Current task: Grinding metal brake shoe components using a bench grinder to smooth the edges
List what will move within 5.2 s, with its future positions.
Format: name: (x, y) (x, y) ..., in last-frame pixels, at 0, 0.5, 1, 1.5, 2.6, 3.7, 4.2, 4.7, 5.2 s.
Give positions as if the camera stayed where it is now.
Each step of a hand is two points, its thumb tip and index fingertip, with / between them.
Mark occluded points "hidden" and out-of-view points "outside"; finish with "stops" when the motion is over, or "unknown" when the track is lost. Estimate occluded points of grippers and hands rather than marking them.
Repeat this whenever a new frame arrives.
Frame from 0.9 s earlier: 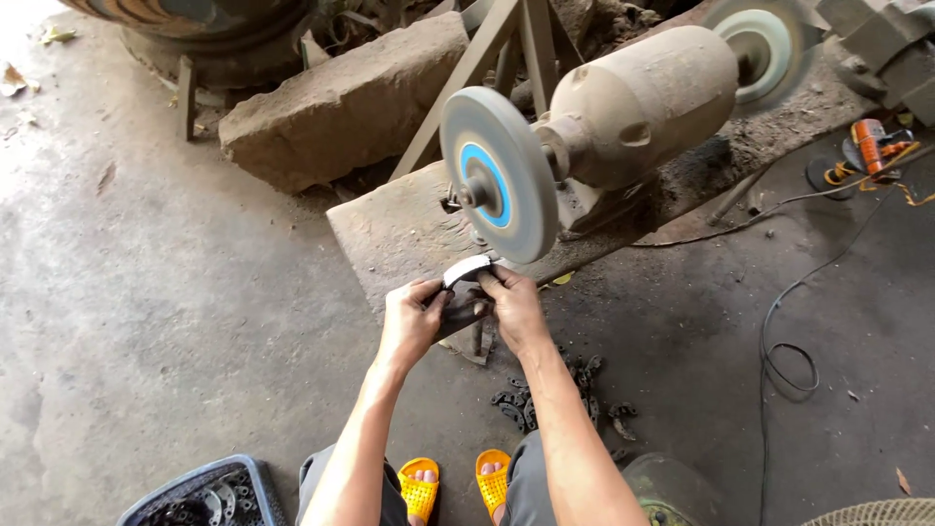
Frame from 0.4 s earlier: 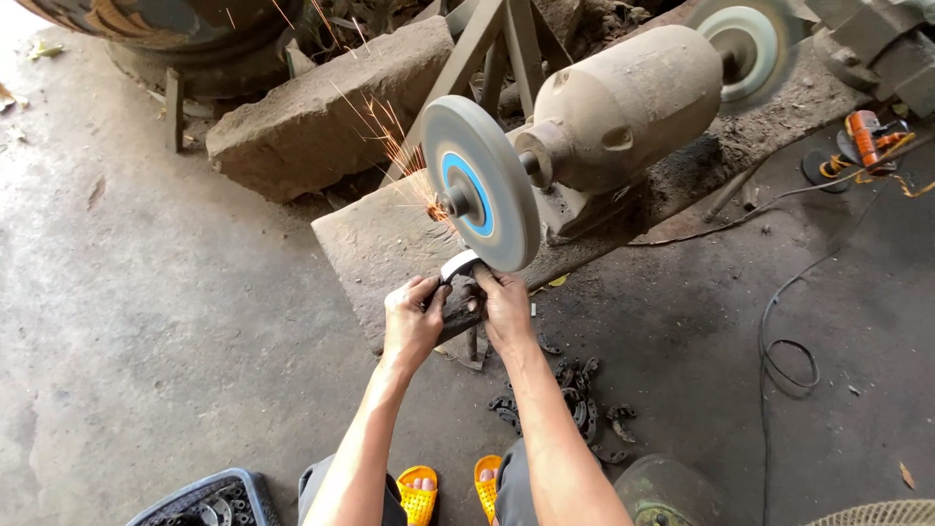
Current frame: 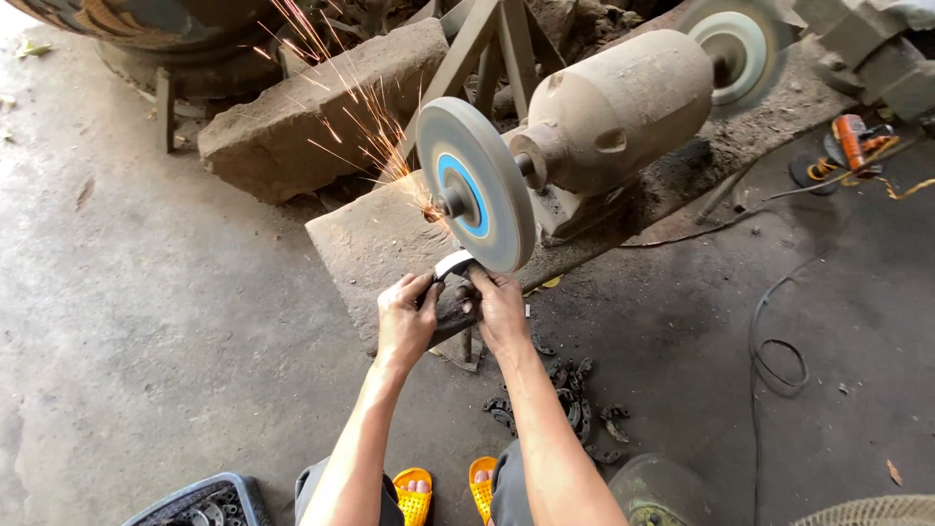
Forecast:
curved metal brake shoe: (453, 264) (449, 268) (463, 260) (444, 269) (488, 278) (480, 273) (471, 279) (411, 424) (400, 471)
left hand: (440, 285)/(441, 282) (431, 292)/(433, 287) (448, 278)/(448, 273) (424, 287)/(425, 280) (477, 287)/(478, 280) (463, 281)/(471, 270) (453, 305)/(455, 297) (415, 475)/(415, 452) outside/(409, 512)
right hand: (471, 262)/(466, 265) (460, 272)/(456, 269) (479, 262)/(474, 263) (457, 275)/(454, 272) (507, 268)/(504, 270) (502, 269)/(503, 267) (481, 275)/(482, 273) (416, 404)/(405, 408) (406, 451)/(402, 460)

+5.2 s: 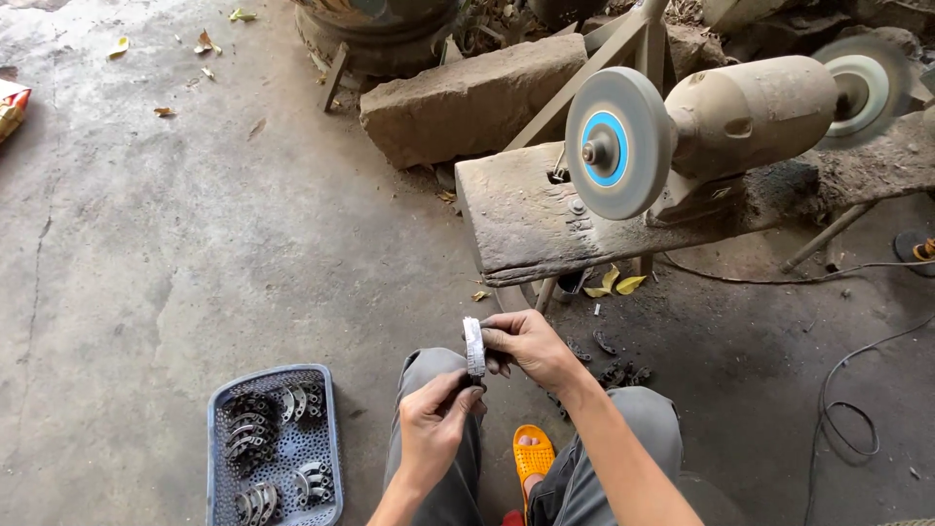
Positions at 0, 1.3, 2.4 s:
curved metal brake shoe: (473, 348) (546, 221) (531, 230)
left hand: (474, 395)/(477, 375) (531, 237)/(535, 236) (516, 247)/(522, 246)
right hand: (480, 337)/(474, 345) (557, 223)/(558, 225) (542, 241)/(537, 234)

